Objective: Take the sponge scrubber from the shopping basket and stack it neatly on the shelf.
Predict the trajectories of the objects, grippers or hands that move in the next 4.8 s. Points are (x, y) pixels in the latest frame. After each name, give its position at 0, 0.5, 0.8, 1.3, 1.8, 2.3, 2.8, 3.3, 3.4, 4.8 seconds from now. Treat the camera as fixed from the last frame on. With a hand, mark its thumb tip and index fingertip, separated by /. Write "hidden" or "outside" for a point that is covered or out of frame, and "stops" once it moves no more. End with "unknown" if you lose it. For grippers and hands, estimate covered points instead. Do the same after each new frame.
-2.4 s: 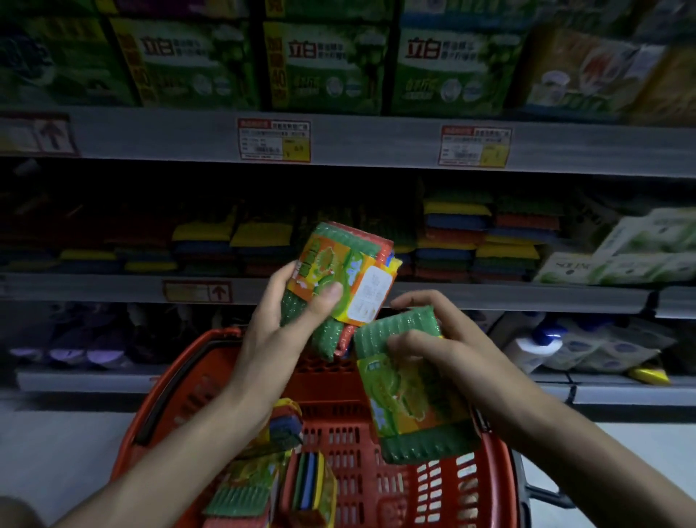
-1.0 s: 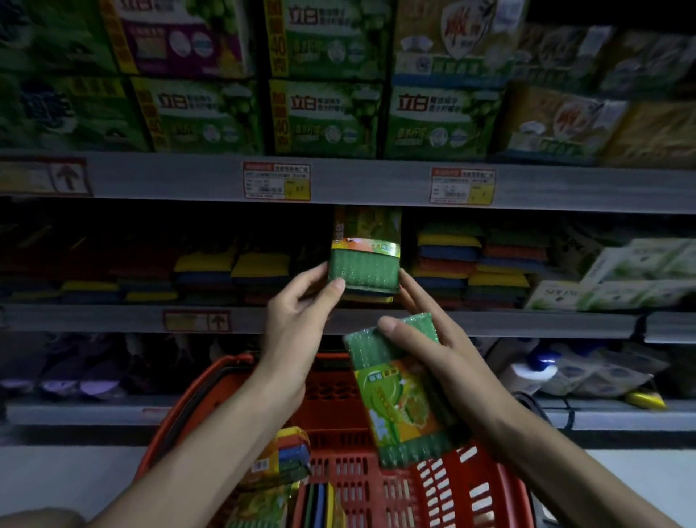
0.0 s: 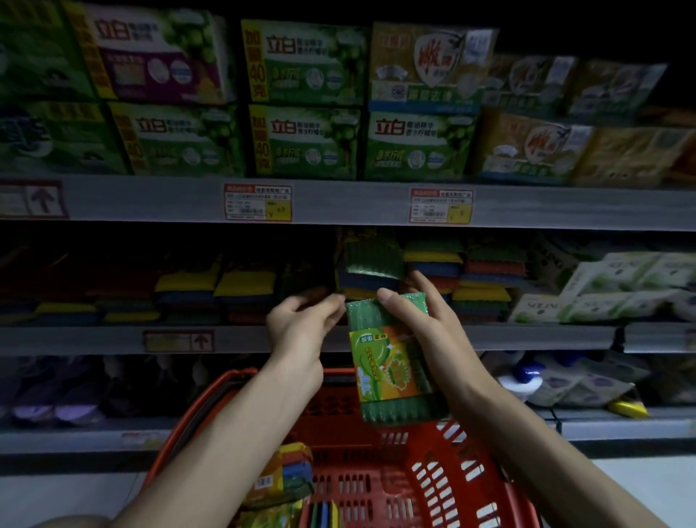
multicolour sponge scrubber pack, green face: (396, 359) (391, 364) (404, 364) (451, 388) (449, 393) (445, 393) (415, 383) (326, 355) (304, 346) (279, 280)
left hand: (342, 302)/(332, 299) (358, 302)/(350, 312) (361, 304)/(357, 311) (357, 296)/(353, 295) (358, 291)/(358, 294) (359, 289)/(356, 293) (354, 318)/(357, 331) (300, 391)/(306, 358) (260, 365)/(276, 344) (242, 283)/(274, 300)
right hand: (381, 290)/(409, 258) (378, 296)/(402, 258) (386, 296)/(404, 266) (428, 313)/(428, 321) (427, 314)/(427, 323) (422, 313)/(422, 323) (396, 309)/(396, 322) (346, 298)/(342, 317) (342, 310)/(338, 323) (296, 310)/(311, 321)

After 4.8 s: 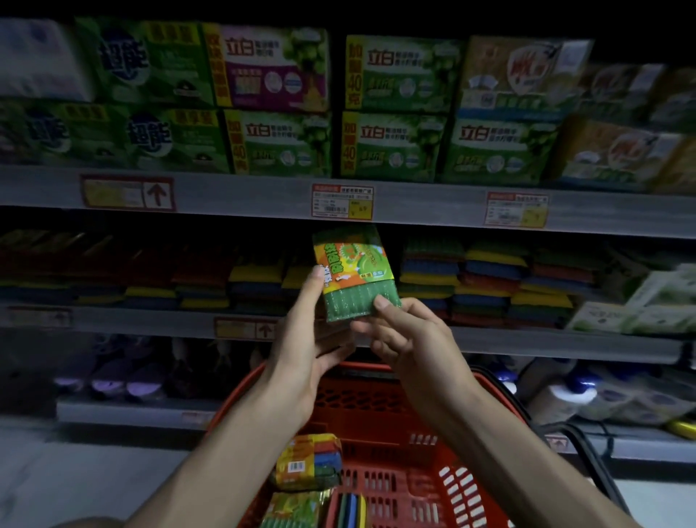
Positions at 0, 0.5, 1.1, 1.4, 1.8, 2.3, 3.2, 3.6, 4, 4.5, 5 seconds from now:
multicolour sponge scrubber pack, green face: (355, 274) (360, 259) (368, 263) (369, 264) (368, 266) (371, 260) stops
left hand: (326, 275)/(349, 293) (351, 267)/(345, 288) (363, 300)/(367, 299) (359, 297)/(361, 300) (357, 293)/(337, 290) (360, 286)/(361, 286) (359, 292)/(368, 301) (355, 301)/(344, 304) (351, 293)/(351, 305) (351, 284)/(364, 297) (353, 285)/(358, 296)
right hand: (375, 303)/(388, 314) (377, 281)/(370, 290) (386, 274)/(378, 274) (388, 272)/(380, 277) (396, 314)/(378, 320) (419, 319)/(397, 323) (427, 300)/(420, 306) (407, 307)/(400, 311) (417, 291)/(412, 299) (434, 292)/(435, 293) (433, 291)/(433, 292)

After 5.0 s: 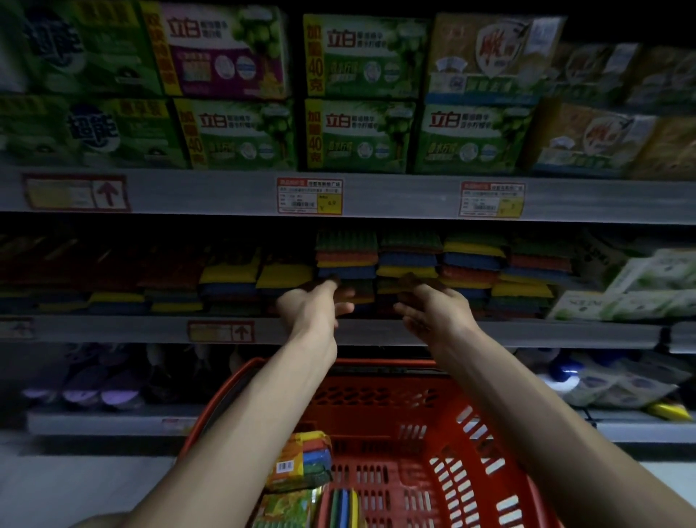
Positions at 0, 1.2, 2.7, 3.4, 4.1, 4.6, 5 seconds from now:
multicolour sponge scrubber pack, green and yellow faces: (287, 509) (287, 509) (288, 509) (303, 389) (294, 390) (316, 389) (315, 398)
left hand: (330, 283)/(335, 294) (318, 461)/(310, 459) (286, 497)/(289, 474) (231, 372)/(273, 372) (272, 457)/(259, 372) (299, 435)/(296, 374) (295, 434)/(299, 378)
right hand: (411, 286)/(412, 287) (407, 491)/(403, 502) outside/(337, 497) (335, 404)/(334, 383) (355, 468)/(348, 446) (373, 429)/(370, 438) (373, 428)/(372, 438)

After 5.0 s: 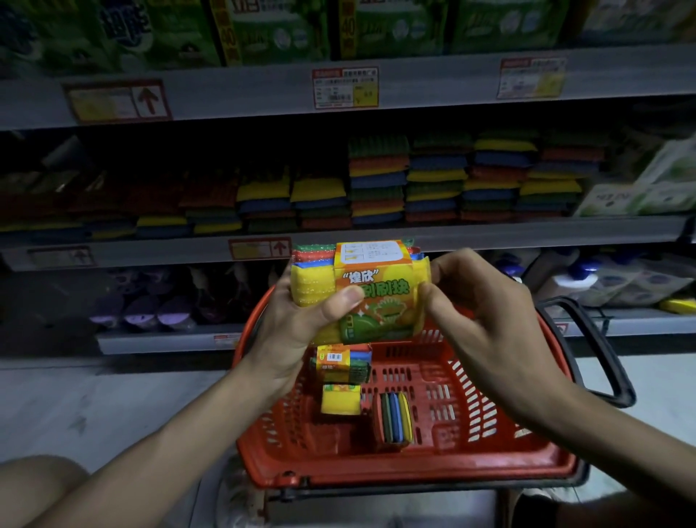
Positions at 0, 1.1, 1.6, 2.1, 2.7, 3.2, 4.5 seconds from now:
multicolour sponge scrubber pack, green and yellow faces: (360, 290) (341, 311) (287, 317) (285, 297) (270, 233) (285, 207) (293, 153)
multicolour sponge scrubber pack, yellow face: (393, 419) (393, 419) (393, 419) (387, 385) (406, 315) (390, 331) (325, 268)
left hand: (359, 296)/(349, 264) (347, 315)/(337, 288) (291, 303)/(291, 306) (290, 281)/(284, 284) (255, 244)/(252, 238) (270, 206)/(251, 205) (276, 211)/(288, 190)
right hand: (425, 287)/(425, 295) (398, 295)/(397, 303) (412, 405)/(366, 399) (391, 408)/(396, 366) (416, 275)/(400, 259) (365, 292)/(363, 240) (309, 227)/(323, 149)

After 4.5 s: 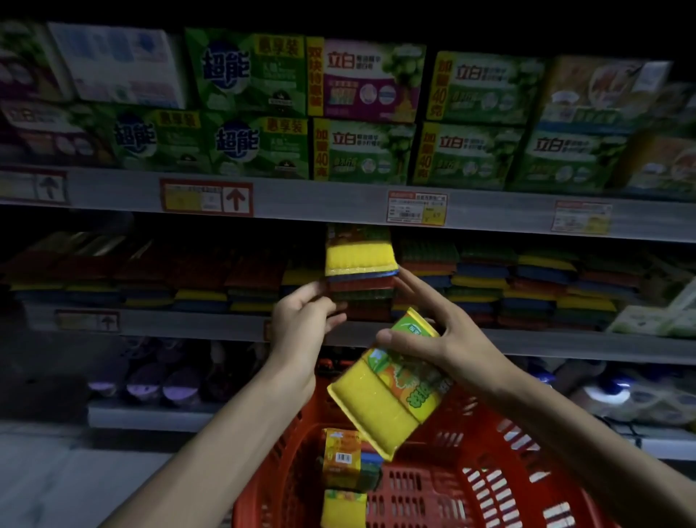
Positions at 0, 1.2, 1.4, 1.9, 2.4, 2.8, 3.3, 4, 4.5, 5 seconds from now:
multicolour sponge scrubber pack, yellow face: (394, 383) (393, 356) (399, 362) (421, 374) (428, 375) (426, 375) (428, 376) (427, 375) (418, 386) (347, 322)
left hand: (328, 304)/(341, 285) (349, 290)/(346, 295) (355, 294)/(352, 297) (355, 297)/(345, 292) (350, 295)/(344, 287) (349, 289)/(323, 292) (353, 288)/(360, 298) (365, 294)/(361, 300) (397, 366)/(401, 362) (329, 338)/(330, 328)
right hand: (380, 337)/(392, 259) (391, 308)/(404, 263) (386, 316)/(407, 276) (397, 331)/(424, 278) (404, 331)/(430, 281) (402, 331)/(428, 279) (404, 331)/(431, 281) (412, 324)/(438, 276) (434, 321)/(437, 292) (407, 322)/(412, 313)

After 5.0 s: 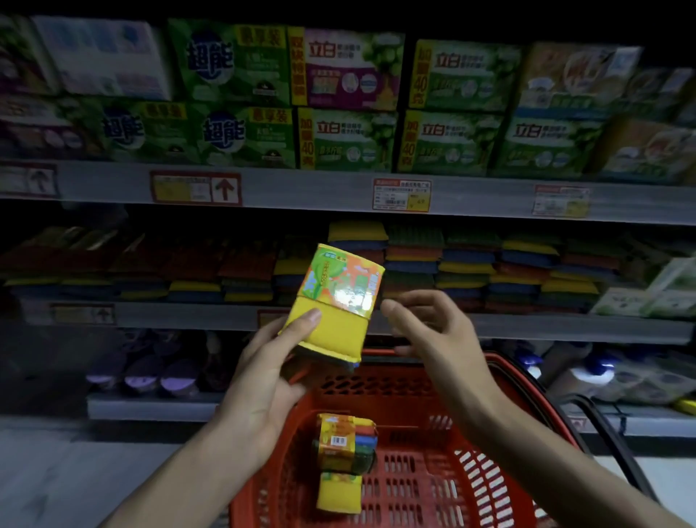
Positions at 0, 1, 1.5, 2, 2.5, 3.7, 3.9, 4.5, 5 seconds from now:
multicolour sponge scrubber pack, yellow face: (335, 306) (277, 250) (290, 257) (281, 253) (292, 244) (299, 245) stops
left hand: (317, 321)/(320, 313) (261, 259)/(256, 268) (251, 266)/(260, 267) (287, 284)/(279, 282) (289, 278)/(282, 277) (292, 278)/(289, 278) (292, 279)/(287, 279) (309, 285)/(308, 287) (329, 404)/(332, 397)
right hand: (392, 304)/(398, 296) (299, 287)/(307, 248) (315, 288)/(324, 240) (305, 291)/(304, 239) (353, 310)/(346, 277) (358, 277)/(367, 280) (360, 278)/(361, 280) (358, 285)/(357, 296) (410, 448)/(408, 402)

